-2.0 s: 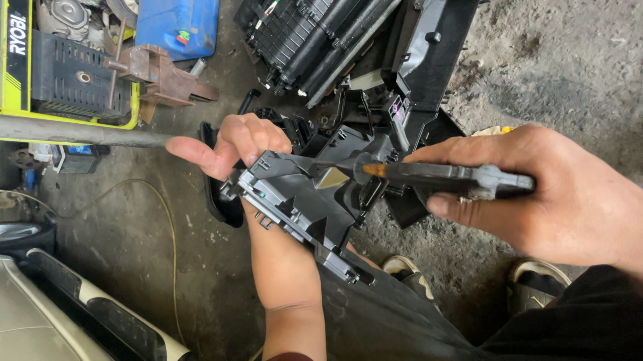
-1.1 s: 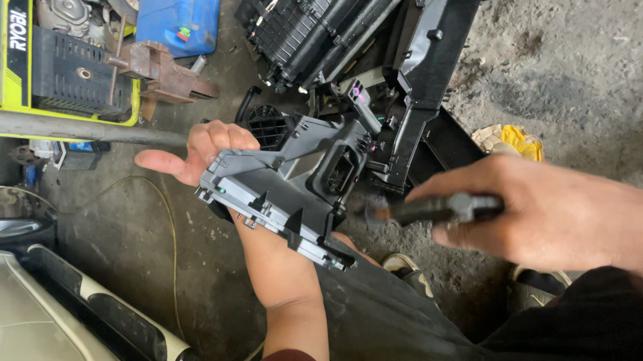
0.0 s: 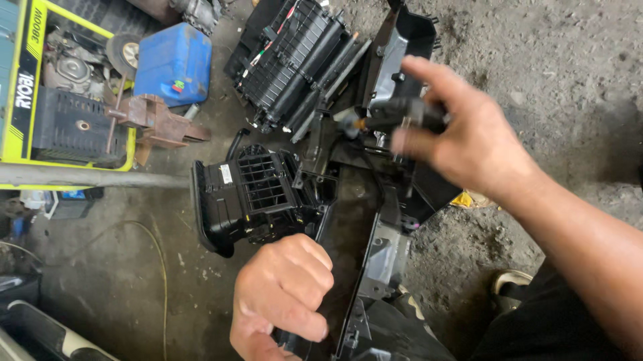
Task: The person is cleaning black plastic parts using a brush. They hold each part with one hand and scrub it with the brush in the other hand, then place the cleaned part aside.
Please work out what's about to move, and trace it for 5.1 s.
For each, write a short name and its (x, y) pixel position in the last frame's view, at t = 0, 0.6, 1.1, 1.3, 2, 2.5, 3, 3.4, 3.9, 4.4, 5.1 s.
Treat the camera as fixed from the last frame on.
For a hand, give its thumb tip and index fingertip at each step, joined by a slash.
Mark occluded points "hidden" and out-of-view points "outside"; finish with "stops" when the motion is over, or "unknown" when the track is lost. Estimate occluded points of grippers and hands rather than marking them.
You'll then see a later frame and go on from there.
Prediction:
black plastic blower housing piece: (367, 286) (313, 277) (323, 210) (364, 222) (297, 128) (303, 127) (317, 134) (319, 136) (314, 136) (312, 132) (312, 127)
black air blow gun with orange nozzle: (397, 116) (400, 173) (417, 107) (446, 94) (403, 120) (386, 138) (398, 110) (417, 86) (401, 109) (406, 105) (401, 110)
left hand: outside/(317, 333) (153, 307)/(237, 282) (228, 196)/(276, 186) (317, 162)/(355, 162) (280, 109)/(272, 104) (295, 112)/(283, 104) (311, 117)/(301, 113) (310, 114)/(297, 122) (303, 117)/(291, 112) (301, 117)/(278, 105) (296, 121)/(278, 107)
right hand: (402, 154)/(415, 77) (414, 214)/(371, 176) (425, 152)/(404, 106) (436, 139)/(417, 80) (379, 146)/(392, 108) (367, 165)/(366, 125) (379, 134)/(386, 92) (395, 110)/(409, 68) (382, 133)/(390, 92) (387, 128)/(396, 89) (376, 129)/(384, 86)

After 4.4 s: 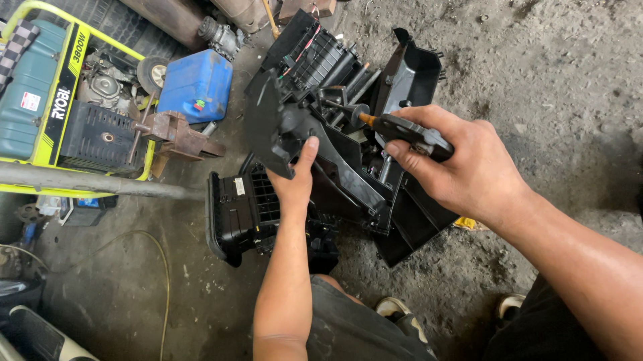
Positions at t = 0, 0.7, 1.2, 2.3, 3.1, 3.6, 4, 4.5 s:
black plastic blower housing piece: (321, 155) (323, 151) (326, 148) (321, 151) (315, 107) (310, 119) (301, 125) (291, 118)
black air blow gun with orange nozzle: (408, 133) (404, 137) (391, 162) (396, 158) (416, 150) (396, 163) (393, 154) (393, 162)
left hand: (313, 141)/(293, 129) (308, 145)/(292, 131) (320, 145)/(307, 132) (313, 138)/(298, 129) (303, 90)/(300, 79) (296, 106)/(287, 94) (287, 111)/(277, 98) (275, 104)/(263, 91)
right hand: (391, 152)/(400, 119) (381, 153)/(389, 116) (386, 184)/(385, 158) (378, 178)/(384, 146) (394, 164)/(410, 134) (375, 182)/(393, 156) (370, 175)/(391, 141) (376, 182)/(386, 157)

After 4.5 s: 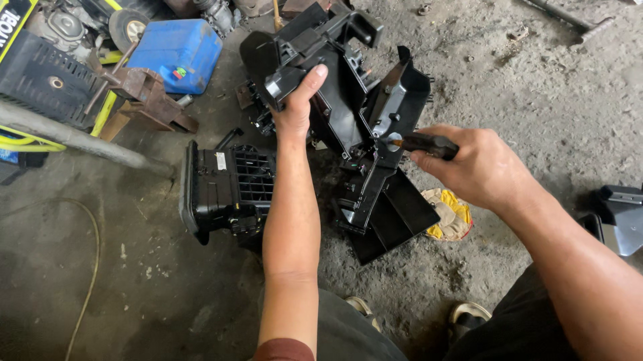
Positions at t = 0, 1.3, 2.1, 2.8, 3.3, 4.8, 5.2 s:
black plastic blower housing piece: (330, 88) (482, 104) (491, 135) (479, 122) (474, 119) (496, 168) (490, 171)
black air blow gun with orange nozzle: (427, 144) outside outside outside outside outside (637, 258)
left hand: (320, 70)/(309, 55) (462, 73)/(451, 72) (479, 110)/(466, 106) (447, 106)/(451, 111) (428, 108)/(438, 118) (478, 124)/(502, 108) (490, 114)/(517, 119)
right hand: (411, 159)/(417, 141) outside (630, 224)/outside (620, 245)/(642, 225) (629, 246)/outside (618, 263)/(634, 242) (612, 263)/(630, 236)

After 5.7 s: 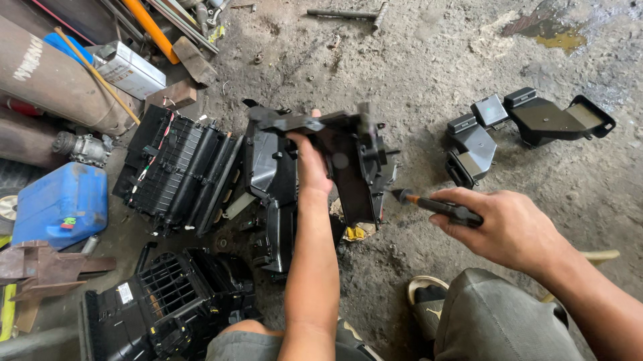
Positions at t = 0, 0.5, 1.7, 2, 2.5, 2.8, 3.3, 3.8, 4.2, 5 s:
black plastic blower housing piece: (347, 160) (348, 166) (343, 176) (342, 175) (343, 173) (345, 179) (358, 180) (362, 184) (356, 181) (346, 180)
black air blow gun with orange nozzle: (446, 209) (456, 200) (462, 195) (454, 197) (447, 211) (446, 216) (433, 196) (432, 170) (443, 169) (446, 179)
left hand: (287, 131)/(317, 111) (278, 140)/(313, 119) (288, 144)/(321, 124) (296, 140)/(328, 125) (299, 140)/(330, 125) (302, 140)/(335, 128) (341, 150)/(375, 141) (350, 157)/(385, 148) (359, 147)/(375, 142) (312, 182)/(363, 150)
right hand: (434, 226)/(435, 196) (441, 219)/(446, 192) (445, 212)/(452, 184) (436, 218)/(437, 185) (436, 232)/(430, 196) (426, 239)/(419, 198) (410, 219)/(410, 179) (409, 194)/(410, 155) (420, 189)/(428, 159) (434, 206)/(441, 181)

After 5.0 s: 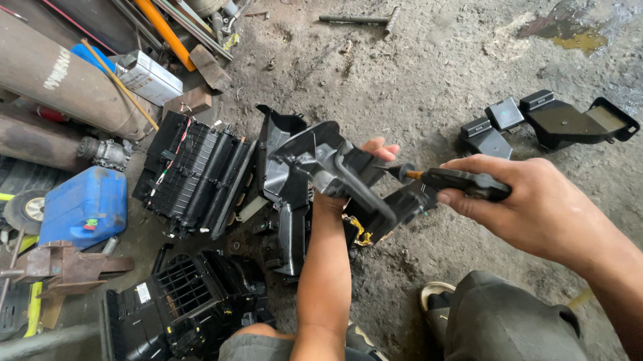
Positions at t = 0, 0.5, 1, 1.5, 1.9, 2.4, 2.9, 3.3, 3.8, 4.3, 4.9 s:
black plastic blower housing piece: (357, 183) (370, 169) (414, 154) (399, 180) (402, 182) (396, 182) (387, 147) (391, 148) (382, 148) (377, 147) (368, 143)
black air blow gun with orange nozzle: (458, 182) (480, 184) (514, 186) (474, 198) (432, 168) (410, 163) (431, 168) (417, 168) (443, 185) (445, 203) (463, 203)
left hand: (322, 184)/(373, 152) (351, 150)/(355, 133) (409, 163)/(401, 132) (417, 197)/(414, 192) (391, 175)/(382, 168) (370, 184)/(348, 193) (358, 156)/(331, 139) (379, 170)/(350, 133) (370, 165)/(338, 127) (348, 160)/(320, 124) (339, 144)/(308, 124)
right hand: (446, 209)/(453, 183) (468, 211)/(472, 184) (491, 200)/(500, 171) (464, 214)/(472, 197) (427, 180)/(437, 166) (406, 173)/(411, 162) (427, 183)/(433, 168) (408, 182)/(414, 158) (430, 201)/(436, 178) (432, 217)/(440, 194) (457, 218)/(461, 199)

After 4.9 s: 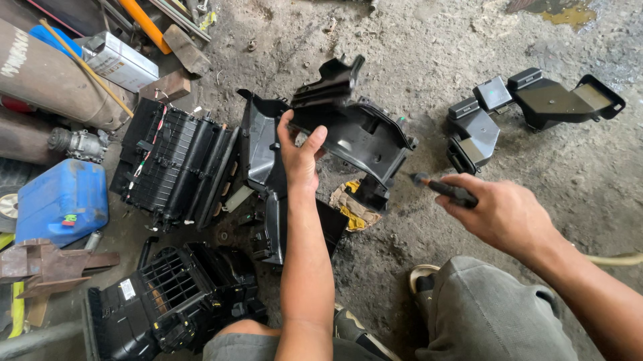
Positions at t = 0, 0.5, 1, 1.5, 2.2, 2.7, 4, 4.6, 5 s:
black plastic blower housing piece: (354, 130) (363, 140) (368, 140) (372, 142) (380, 145) (381, 145) (369, 177) (372, 176) (382, 166)
black air blow gun with orange nozzle: (450, 192) (449, 180) (443, 185) (438, 178) (442, 174) (449, 169) (426, 204) (421, 201) (431, 180)
left hand: (323, 132)/(292, 110) (330, 127)/(305, 119) (331, 127)/(305, 119) (338, 127)/(314, 119) (348, 129)/(325, 120) (346, 129)/(323, 120) (317, 138)/(332, 118) (322, 135)/(336, 120) (340, 131)/(330, 120)
right hand: (444, 207)/(448, 187) (443, 197)/(447, 179) (432, 199)/(439, 177) (428, 188)/(431, 166) (432, 189)/(436, 168) (438, 179)/(448, 155) (412, 222)/(414, 190) (405, 217)/(406, 183) (421, 197)/(426, 165)

